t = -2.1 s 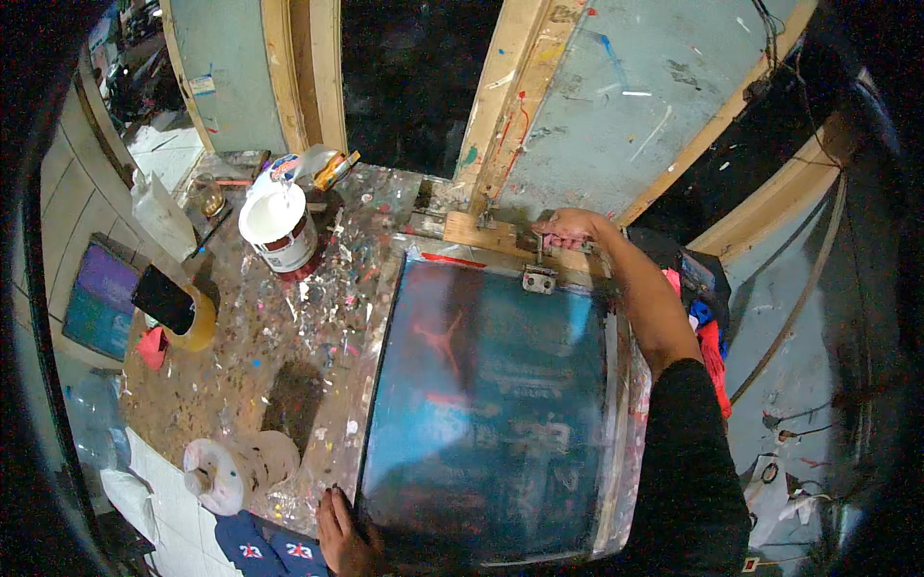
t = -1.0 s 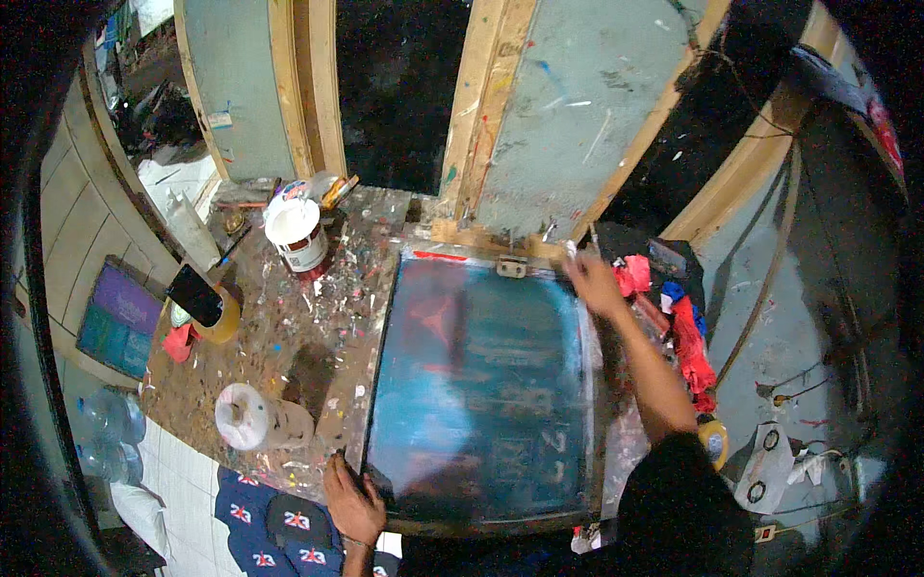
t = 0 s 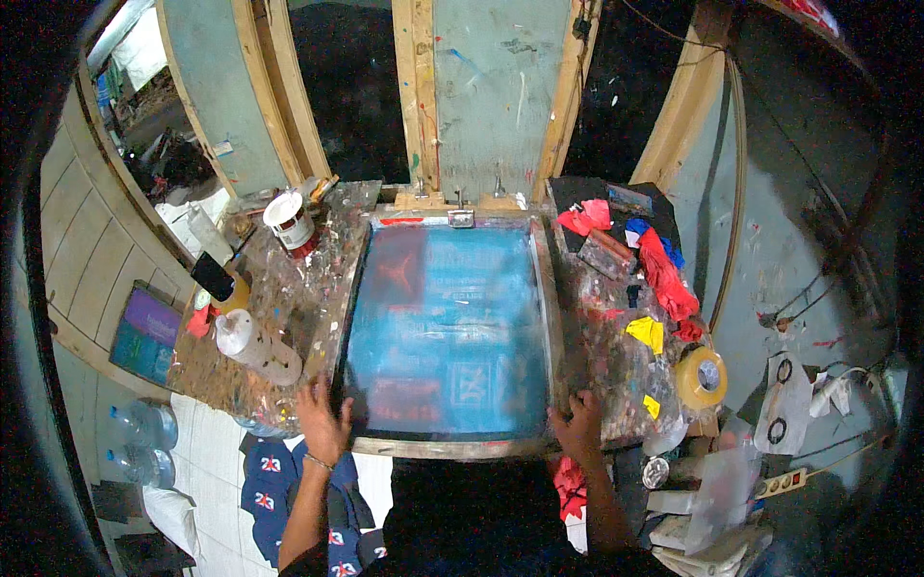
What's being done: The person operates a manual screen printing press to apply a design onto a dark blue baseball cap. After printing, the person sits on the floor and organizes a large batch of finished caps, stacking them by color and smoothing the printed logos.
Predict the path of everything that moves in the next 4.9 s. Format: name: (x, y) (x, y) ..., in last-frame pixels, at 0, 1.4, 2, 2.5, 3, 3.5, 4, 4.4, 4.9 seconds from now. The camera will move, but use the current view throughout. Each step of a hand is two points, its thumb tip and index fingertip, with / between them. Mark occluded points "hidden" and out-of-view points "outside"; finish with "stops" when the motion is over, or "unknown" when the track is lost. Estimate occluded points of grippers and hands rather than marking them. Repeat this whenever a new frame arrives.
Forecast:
left hand: (347, 400)/(326, 379) (448, 461)/(444, 434) (452, 460)/(442, 434) (451, 461)/(442, 435) (453, 461)/(442, 435) (456, 463)/(443, 437) (454, 465)/(447, 443) (264, 423)/(249, 419) (293, 420)/(271, 425)
right hand: (548, 412)/(570, 401) (603, 401)/(599, 394) (577, 413)/(584, 398) (575, 413)/(582, 401) (573, 414)/(581, 398) (576, 412)/(586, 395) (565, 409)/(576, 399) (515, 200)/(531, 208) (520, 184)/(528, 180)

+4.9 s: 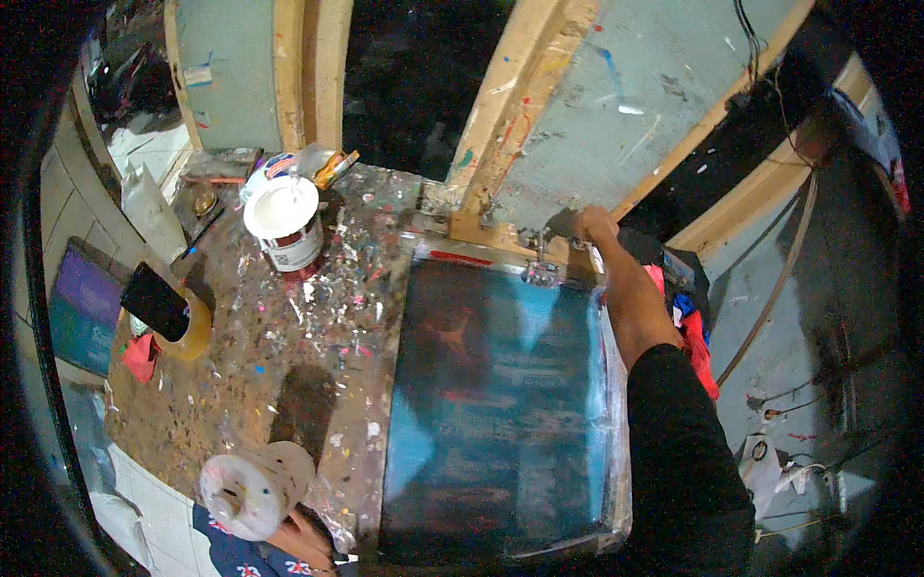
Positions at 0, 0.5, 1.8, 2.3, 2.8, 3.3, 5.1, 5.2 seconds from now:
left hand: (285, 505)/(253, 506) (289, 501)/(253, 497) (290, 502)/(244, 495) (295, 508)/(250, 505) (494, 560)/(482, 544) (491, 561)/(480, 544) (495, 567)/(484, 552) (494, 566)/(483, 551)
right hand: (579, 226)/(585, 221) (558, 199)/(574, 202) (493, 184)/(505, 197) (630, 478)/(628, 476) (575, 538)/(587, 518) (579, 539)/(592, 517) (590, 541)/(595, 525) (587, 541)/(592, 525)

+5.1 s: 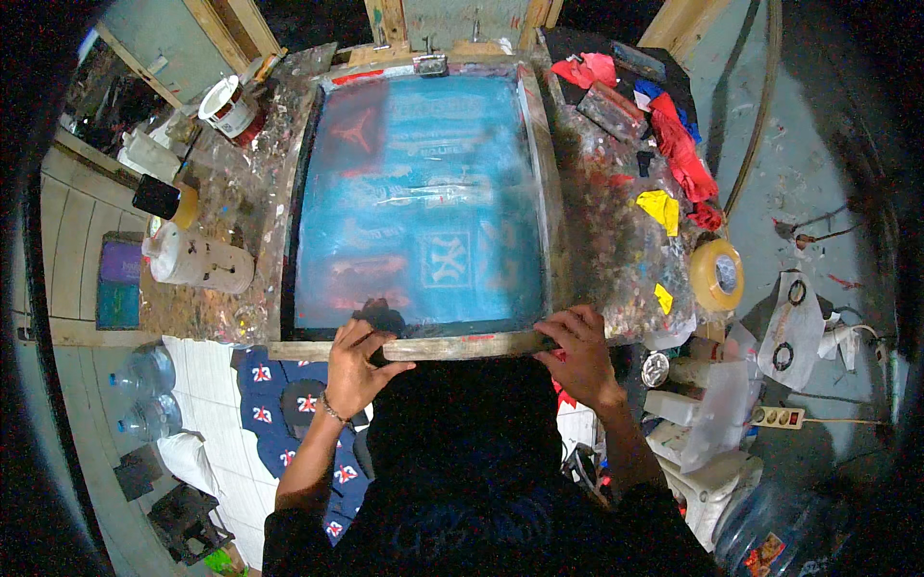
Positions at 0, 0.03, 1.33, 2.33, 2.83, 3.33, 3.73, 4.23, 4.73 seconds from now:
wooden screen printing frame with blue mesh: (422, 195) (422, 194) (418, 179) (412, 135) outside outside stops
left hand: (409, 366)/(390, 339) (410, 365)/(391, 339) (396, 375)/(371, 336) (351, 343)/(314, 282) unknown
right hand: (542, 355)/(541, 328) (541, 355)/(540, 329) (561, 359)/(565, 325) (594, 317)/(622, 271) unknown

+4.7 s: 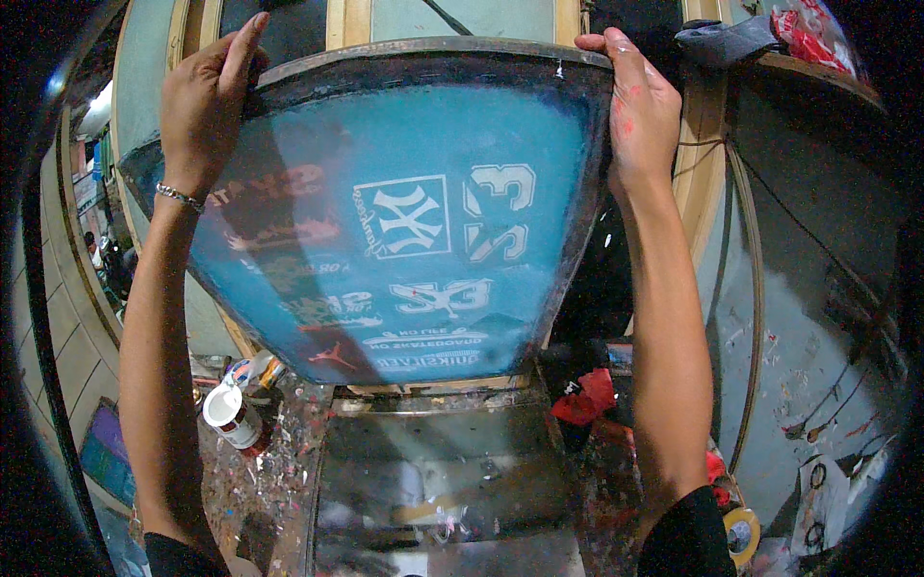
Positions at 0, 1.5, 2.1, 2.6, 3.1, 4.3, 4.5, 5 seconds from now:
wooden screen printing frame with blue mesh: (387, 228) (396, 334) (439, 575) outside stops
left hand: (258, 27)/(252, 47) (195, 292)/(183, 202) outside outside unknown
right hand: (617, 34)/(577, 41) (781, 182)/(728, 138) outside outside outside unknown

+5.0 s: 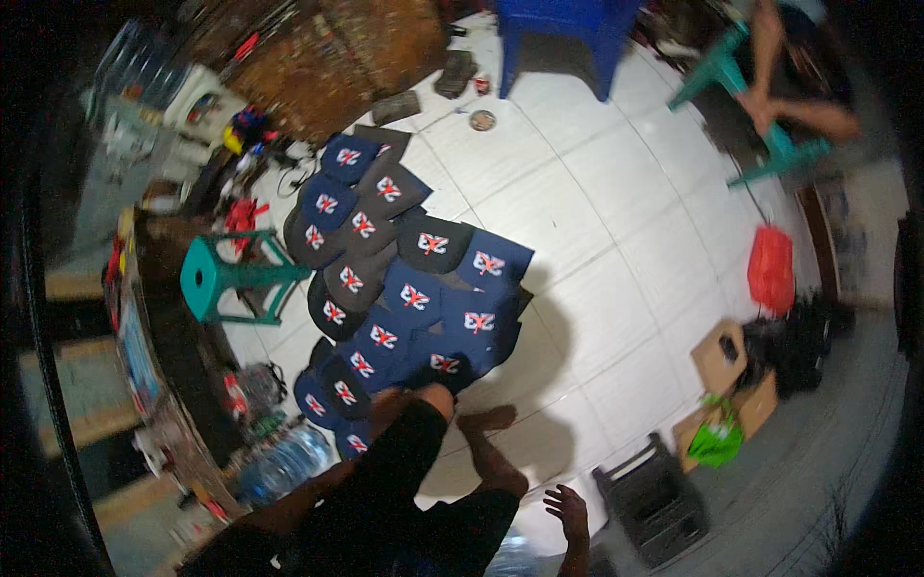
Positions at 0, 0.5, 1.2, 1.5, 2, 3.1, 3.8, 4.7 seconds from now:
navy cap panel with 23 logo: (488, 264) (488, 264) (501, 267) (518, 258) (498, 237) hidden hidden hidden
navy cap panel with 23 logo: (478, 322) (478, 322) (478, 322) (487, 310) (516, 266) (542, 246) (543, 277) hidden
gray cap panel with 23 logo: hidden hidden (497, 294) (497, 294) (497, 294) (492, 299) (516, 292) (528, 272)
left hand: (361, 455)/(357, 458) (507, 371)/(496, 366) (504, 304)/(483, 301) (515, 299)/(496, 293) (528, 267)/(513, 265) (518, 284)/(501, 279) (540, 286)/(525, 277) (509, 293)/(490, 290)
right hand: (559, 494)/(550, 490) (583, 313)/(586, 308) (516, 253)/(515, 236) (535, 243)/(535, 225) (528, 249)/(531, 237) (553, 230)/(551, 219) (529, 259)/(527, 255) (540, 251)/(536, 245)

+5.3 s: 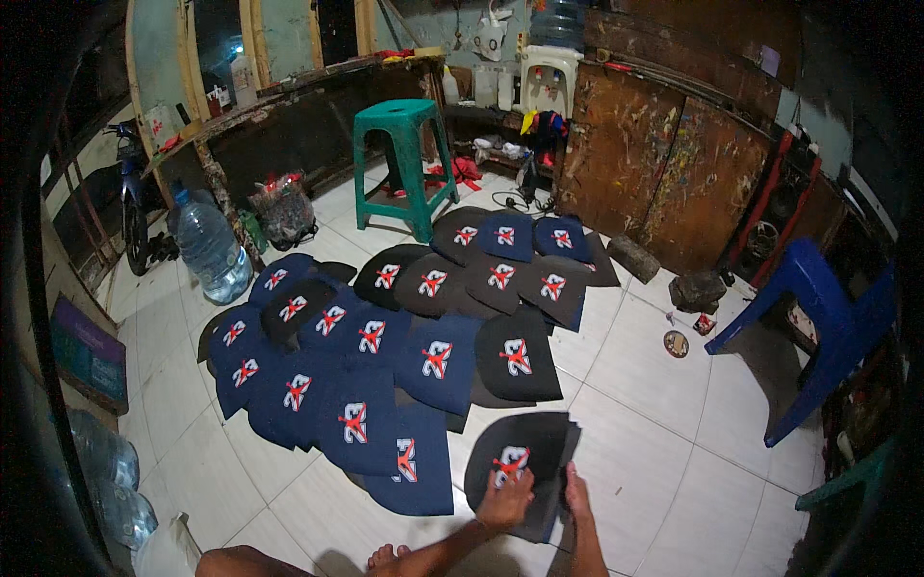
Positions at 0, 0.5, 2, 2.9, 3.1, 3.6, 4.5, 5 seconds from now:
navy cap panel with 23 logo: (406, 460) (416, 457) (489, 502) hidden hidden hidden hidden hidden
navy cap panel with 23 logo: (435, 359) (435, 359) (441, 359) (507, 482) (522, 488) (511, 485) (561, 460) (545, 455)
black cap panel with 23 logo: (515, 356) (515, 356) (515, 356) (514, 354) (519, 361) (507, 368) (507, 500) hidden
black cap panel with 23 logo: hidden hidden hidden (452, 403) (452, 403) (452, 403) (460, 399) (475, 476)
left hand: (528, 498)/(526, 478) (419, 436)/(425, 412) (457, 421)/(450, 396) (525, 407)/(521, 373) (535, 408)/(531, 376) (499, 403)/(501, 392) (465, 435)/(461, 410) (483, 533)/(487, 512)
right hand: (558, 469)/(553, 474) (514, 483)/(522, 473) (511, 499)/(516, 488) (530, 500)/(538, 489) (545, 508)/(553, 498) (538, 503)/(545, 493) (533, 499)/(539, 494) (517, 492)/(523, 486)

